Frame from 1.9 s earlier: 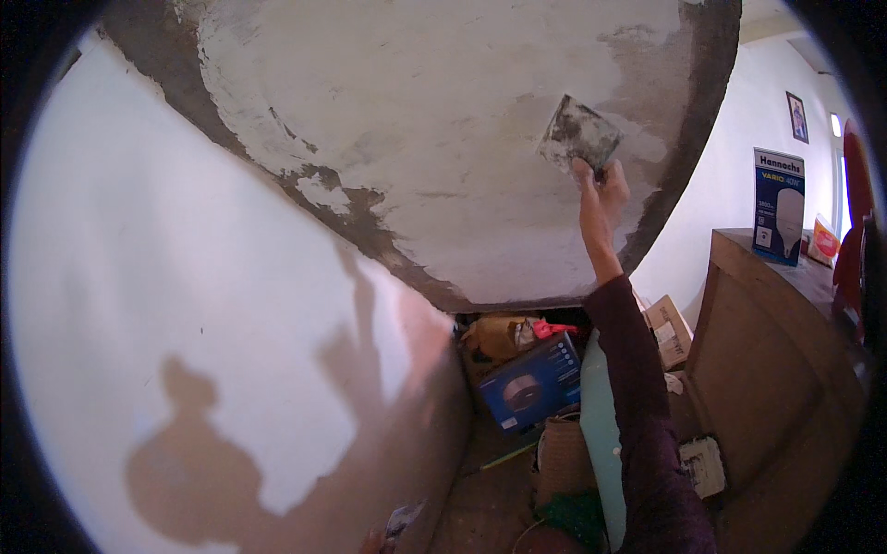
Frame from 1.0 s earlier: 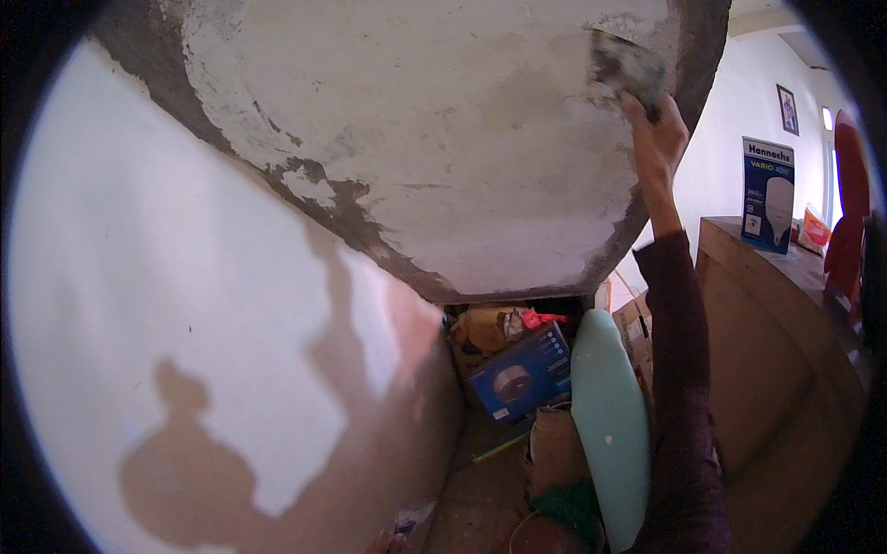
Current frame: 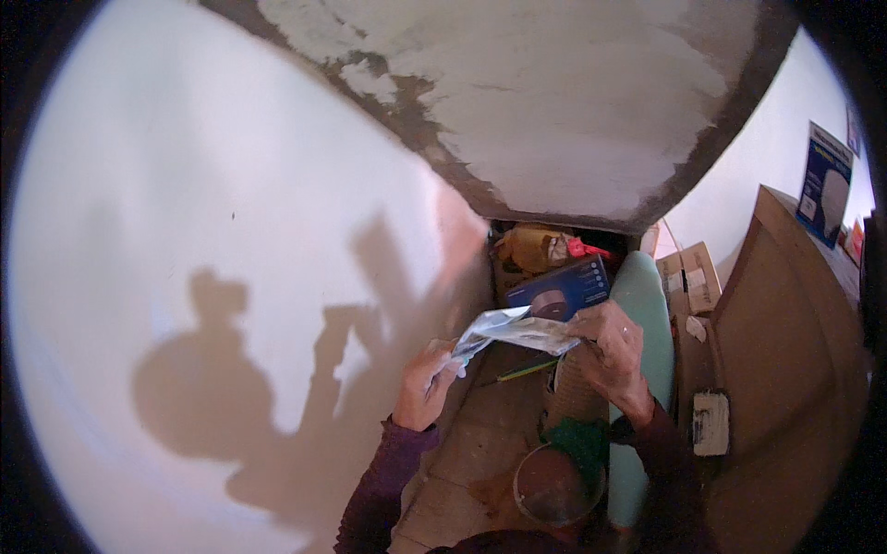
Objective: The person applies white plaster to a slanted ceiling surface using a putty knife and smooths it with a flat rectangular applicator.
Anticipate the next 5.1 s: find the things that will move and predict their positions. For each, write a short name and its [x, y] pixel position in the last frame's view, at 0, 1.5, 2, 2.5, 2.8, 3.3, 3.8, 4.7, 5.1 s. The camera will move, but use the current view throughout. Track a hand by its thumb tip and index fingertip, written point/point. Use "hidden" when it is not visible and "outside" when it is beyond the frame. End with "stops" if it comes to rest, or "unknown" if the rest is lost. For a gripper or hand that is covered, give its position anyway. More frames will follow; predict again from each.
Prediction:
flat rectangular metal applicator: [538, 332] [570, 65] [689, 69] [614, 89] [610, 32] [652, 34] [637, 76] [624, 83] [581, 95]
putty knife with teal handle: [478, 335] [409, 437] [411, 440] [431, 443] [428, 462] [444, 461] [432, 466] [416, 458] [416, 457]
left hand: [454, 361]/[457, 349] [399, 459]/[402, 451] [397, 461]/[401, 451] [412, 465]/[408, 464] [419, 483]/[422, 477] [437, 495]/[432, 476] [425, 498]/[417, 481] [404, 484]/[412, 482] [409, 487]/[411, 480]
right hand: [578, 334]/[579, 326] [593, 87]/[605, 80] [689, 87]/[692, 87] [646, 104]/[641, 97] [648, 40]/[641, 32] [684, 44]/[687, 31] [636, 91]/[638, 86] [615, 95]/[616, 101] [571, 100]/[568, 110]

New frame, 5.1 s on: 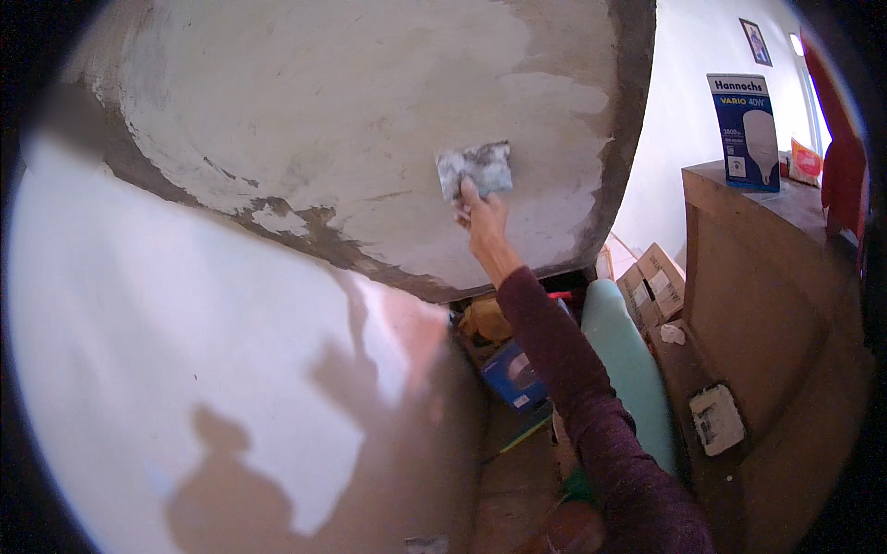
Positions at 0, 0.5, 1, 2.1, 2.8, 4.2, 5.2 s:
flat rectangular metal applicator: [474, 169] [445, 154] [492, 264] outside outside outside outside
putty knife with teal handle: [425, 546] hidden hidden hidden hidden hidden outside
left hand: outside outside [429, 538]/[423, 526] [431, 535]/[424, 520] [433, 539]/[425, 523] outside outside
right hand: [465, 179]/[467, 188] [430, 162]/[427, 171] [496, 278]/[500, 264] outside unknown

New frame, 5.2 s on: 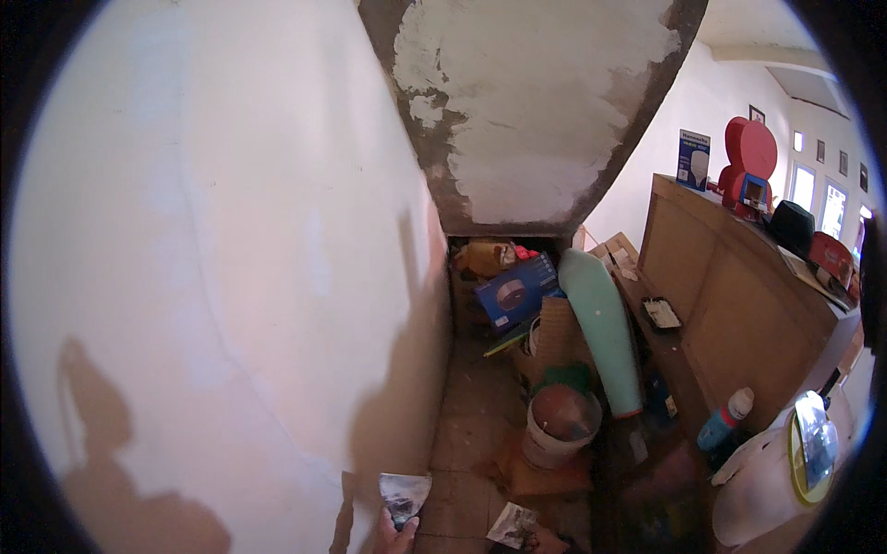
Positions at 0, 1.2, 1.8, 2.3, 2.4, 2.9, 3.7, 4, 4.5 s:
flat rectangular metal applicator: [513, 525] [527, 521] [598, 447] [656, 368] [655, 371] [632, 436] [645, 420] [682, 355] [641, 320]
putty knife with teal handle: [403, 501] [468, 527] [501, 433] [601, 313] [610, 312] [618, 316] [614, 315] [609, 311] [612, 307]
black tray of white plaster: [661, 313] [661, 313] [661, 313] [661, 313] [661, 313] [661, 313] [653, 314] [654, 311] [665, 294]
left hand: [414, 520]/[390, 501] [480, 533]/[469, 522] [517, 449]/[508, 458] [610, 330]/[601, 328] [622, 326]/[612, 327] [637, 320]/[614, 325] [633, 325]/[615, 327] [625, 327]/[613, 327] [631, 323]/[620, 319]
right hand: [528, 524]/[521, 525] [530, 520]/[520, 518] [603, 451]/[596, 445] [657, 373]/[657, 368] [657, 377]/[657, 371] [635, 440]/[636, 436] [647, 423]/[649, 419] [686, 356]/[684, 354] [650, 321]/[647, 322]

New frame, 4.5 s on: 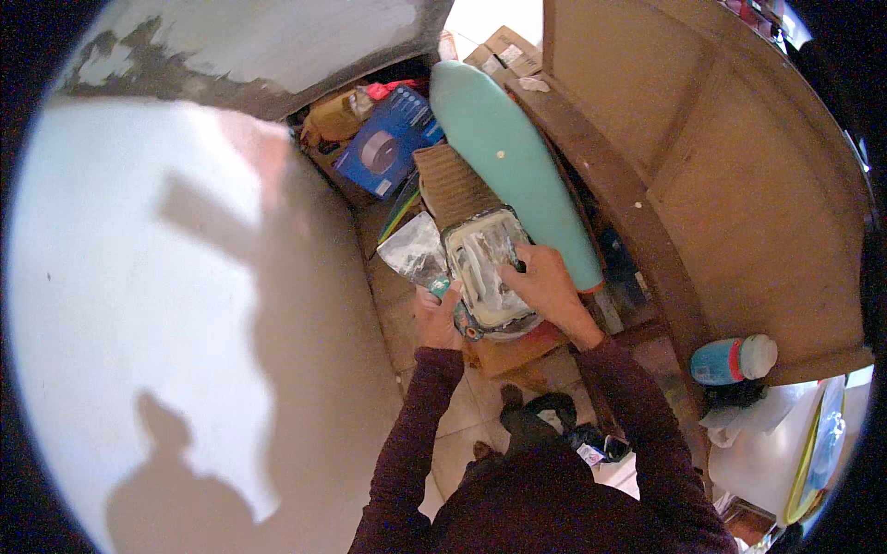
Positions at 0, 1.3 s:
flat rectangular metal applicator: [488, 266] [571, 261]
putty knife with teal handle: [417, 256] [452, 231]
black tray of white plaster: [491, 270] [513, 242]
left hand: [460, 281]/[445, 265] [498, 246]/[483, 241]
right hand: [503, 269]/[510, 258] [591, 268]/[578, 253]

